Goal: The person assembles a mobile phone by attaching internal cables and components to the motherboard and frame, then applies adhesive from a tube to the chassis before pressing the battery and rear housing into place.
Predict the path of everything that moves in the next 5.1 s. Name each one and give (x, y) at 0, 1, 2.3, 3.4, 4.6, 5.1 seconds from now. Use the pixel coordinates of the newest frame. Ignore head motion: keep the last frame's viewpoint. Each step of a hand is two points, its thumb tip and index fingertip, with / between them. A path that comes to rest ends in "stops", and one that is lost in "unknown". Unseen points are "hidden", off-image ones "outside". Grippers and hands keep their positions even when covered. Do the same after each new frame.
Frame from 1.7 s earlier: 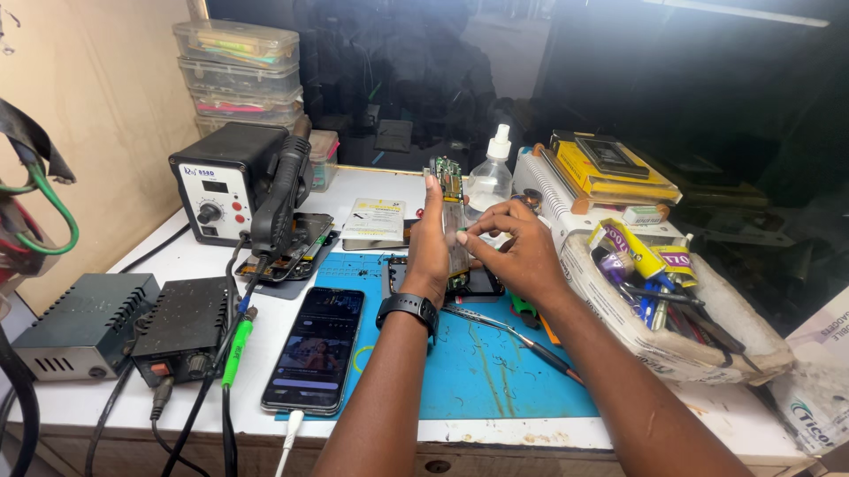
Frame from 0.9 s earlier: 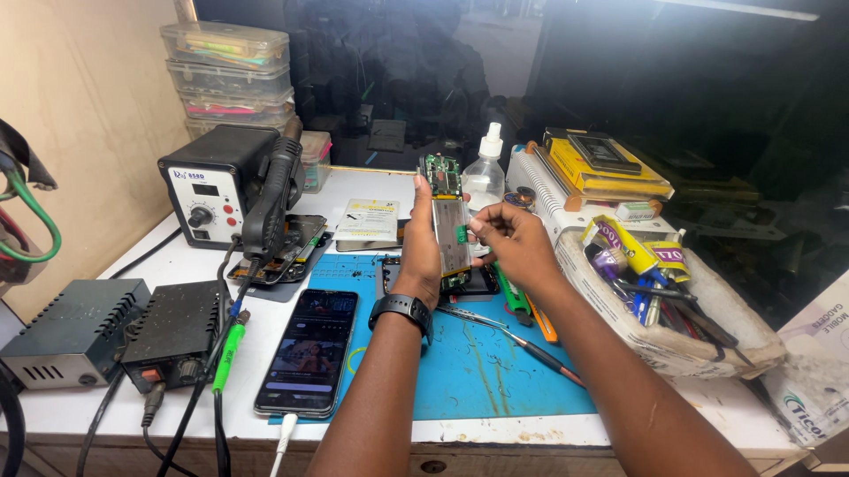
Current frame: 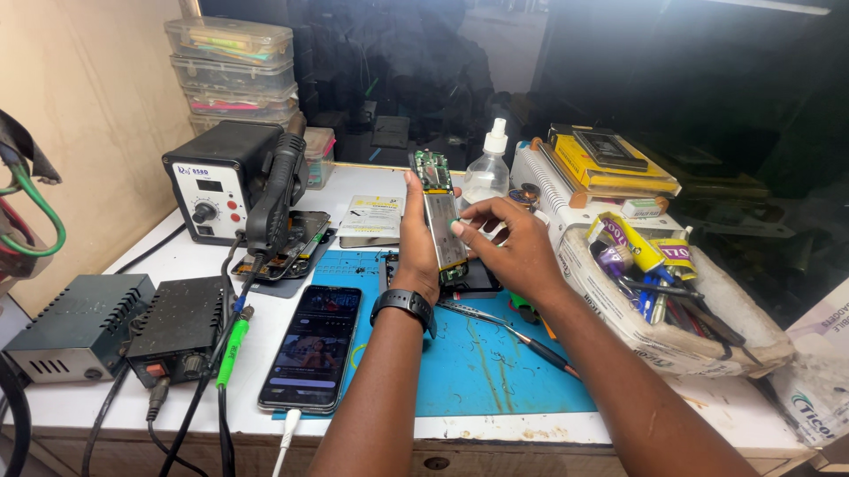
phone chassis with green motherboard: (439, 212) (454, 191) (428, 191) (388, 211) (436, 209) (472, 223)
silver phone battery: (444, 231) hidden (453, 226) (464, 225) (472, 271) (472, 271)
left hand: (403, 178)/(449, 179) (444, 182)/(471, 211) (405, 180)/(441, 192) (339, 191)/(394, 193) (385, 177)/(451, 168) (440, 175)/(500, 198)
right hand: (459, 229)/(466, 217) (462, 232)/(465, 234) (481, 210)/(476, 212) (485, 235)/(480, 213) (491, 208)/(489, 195) (483, 210)/(491, 196)

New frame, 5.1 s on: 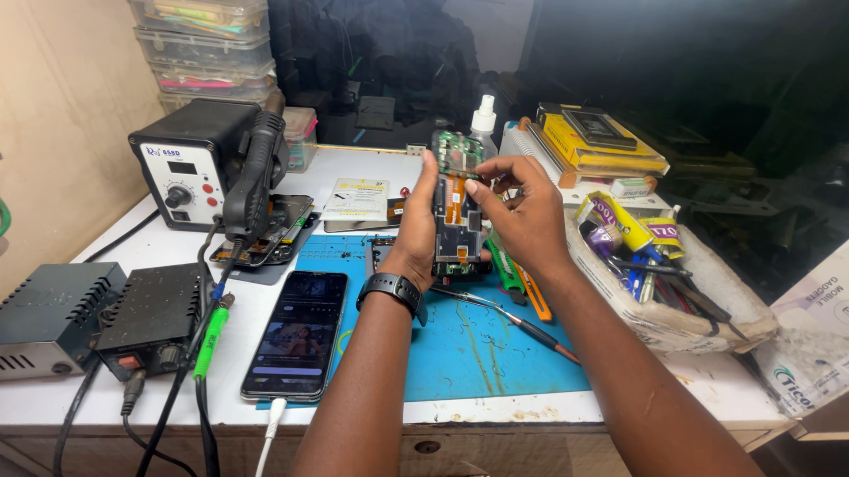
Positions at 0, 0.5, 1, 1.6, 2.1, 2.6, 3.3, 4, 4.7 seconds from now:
phone chassis with green motherboard: (458, 201) (462, 207) (463, 210) (466, 221) (442, 205) (451, 210) (395, 202) (395, 211) (396, 213)
left hand: (424, 151)/(486, 175) (435, 158)/(488, 189) (441, 160)/(485, 186) (458, 167)/(495, 204) (407, 157)/(467, 182) (424, 159)/(478, 193) (340, 175)/(393, 169) (348, 175)/(396, 179) (352, 180)/(402, 178)
right hand: (469, 188)/(477, 173) (470, 191)/(473, 183) (471, 194)/(481, 188) (473, 195)/(478, 188) (467, 199)/(468, 178) (463, 197)/(471, 192) (435, 237)/(436, 227) (429, 253)/(428, 242) (429, 251)/(428, 239)

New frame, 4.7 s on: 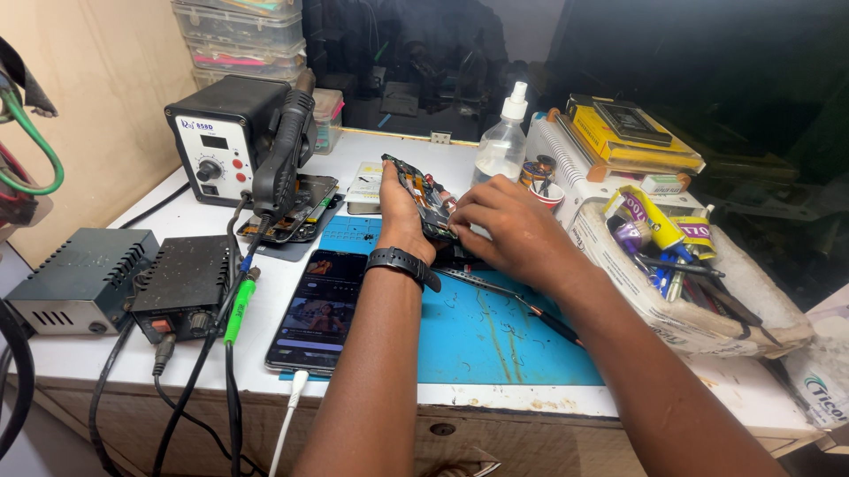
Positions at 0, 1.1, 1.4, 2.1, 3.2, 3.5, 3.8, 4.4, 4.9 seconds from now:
phone chassis with green motherboard: (424, 199) (453, 190) (424, 181) (444, 181) (435, 175) (435, 176) (432, 177) (429, 180) (435, 170)
yellow-backed display panel: hidden hidden hidden hidden (411, 194) (411, 194) (415, 199) (412, 200) (428, 205)
left hand: (384, 162)/(433, 163) (408, 150)/(462, 155) (374, 160)/(415, 154) (386, 158)/(443, 151) (364, 163)/(405, 138) (366, 160)/(409, 137) (365, 158)/(431, 141) (362, 163)/(428, 143) (372, 149)/(418, 133)
right hand: (458, 238)/(458, 225) (477, 207)/(479, 203) (481, 194)/(480, 186) (457, 234)/(487, 179) (457, 230)/(477, 206) (455, 229)/(477, 204) (451, 230)/(493, 214) (450, 234)/(477, 213) (459, 225)/(479, 207)

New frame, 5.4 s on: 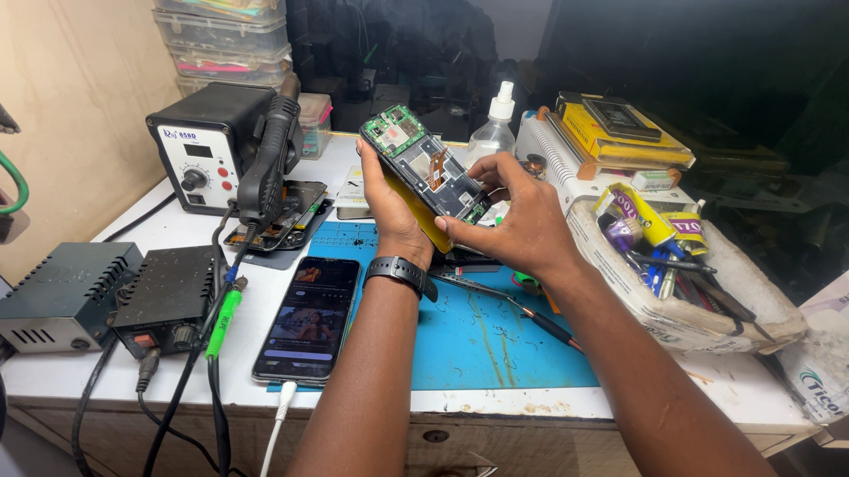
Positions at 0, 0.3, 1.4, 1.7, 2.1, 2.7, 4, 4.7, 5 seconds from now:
phone chassis with green motherboard: (426, 167) (431, 160) (440, 144) (442, 145) (443, 147) (444, 149) (493, 102) (514, 92) (513, 91)
yellow-backed display panel: (414, 204) (414, 199) (419, 188) (426, 192) (428, 192) (428, 193) (400, 205) (389, 196) (382, 197)
left hand: (356, 143)/(405, 124) (363, 139)/(410, 123) (371, 134)/(424, 122) (385, 130)/(438, 122) (387, 132)/(437, 123) (389, 129)/(440, 124) (328, 174)/(375, 178) (355, 159)/(362, 159) (356, 169)/(366, 164)
right hand: (442, 228)/(473, 177) (452, 219)/(482, 168) (458, 202)/(480, 156) (457, 206)/(469, 156) (457, 207)/(466, 160) (461, 209)/(469, 157) (496, 166)/(537, 125) (511, 154)/(558, 122) (507, 156)/(557, 121)

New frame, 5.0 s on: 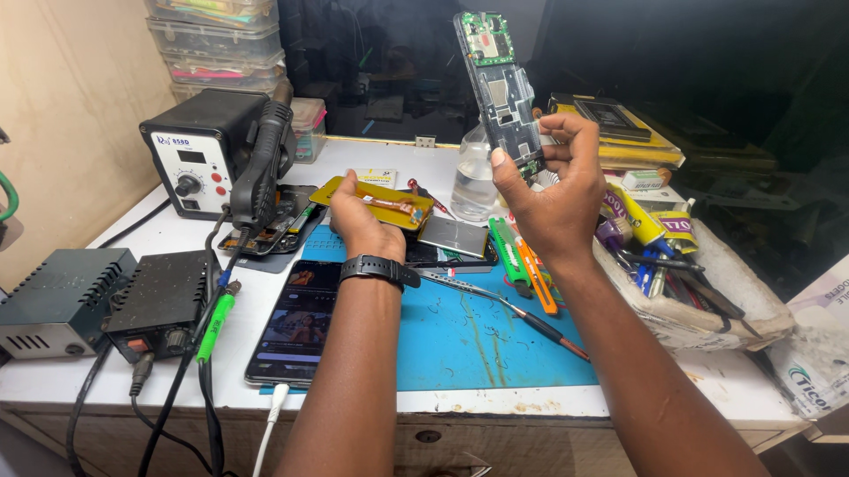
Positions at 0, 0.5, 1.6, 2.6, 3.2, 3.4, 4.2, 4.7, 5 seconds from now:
phone chassis with green motherboard: (500, 95) (494, 99) (484, 105) (403, 188) (400, 188) (401, 190) (408, 187) stops
yellow-backed display panel: (375, 201) (384, 199) (363, 198) (336, 200) stops
orange utility knife: (536, 276) (536, 276) (536, 276) (536, 276) (530, 278) (542, 259) (497, 160) (504, 160) (495, 168)
left hand: (349, 174)/(359, 169) (339, 157)/(363, 142) (354, 162)/(354, 190) (327, 154)/(396, 148) (323, 156)/(391, 149) (326, 154)/(395, 147) (335, 145)/(415, 148) stops
right hand: (496, 159)/(544, 123) (493, 163)/(540, 124) (487, 168)/(534, 127) (494, 187)/(502, 180) (530, 272)/(534, 249) (542, 258)/(550, 226) (532, 136)/(511, 150) (514, 150)/(511, 152) (501, 158)/(504, 159)

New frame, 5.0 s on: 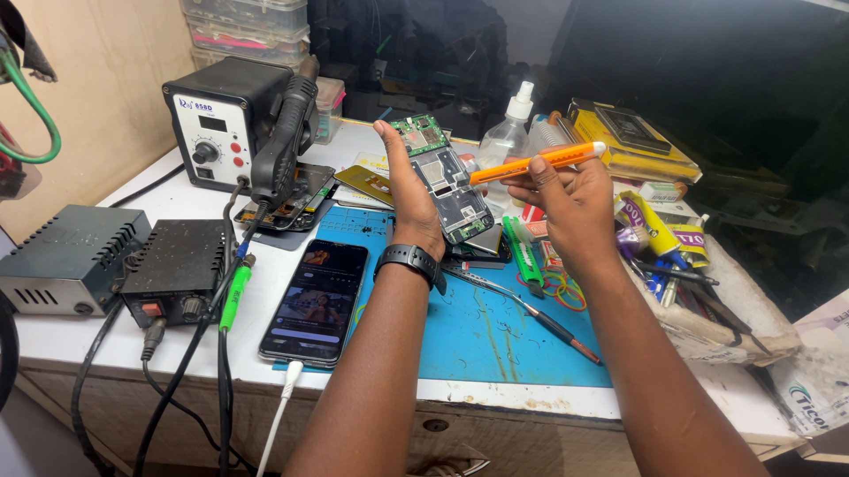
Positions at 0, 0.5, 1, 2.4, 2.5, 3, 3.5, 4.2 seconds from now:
left hand: (376, 129)/(447, 135) (378, 130)/(446, 136) (376, 131)/(431, 129) (368, 131)/(413, 127) (371, 138)/(421, 133) (370, 135)/(420, 134) (370, 140)/(413, 140) (375, 142)/(442, 141)

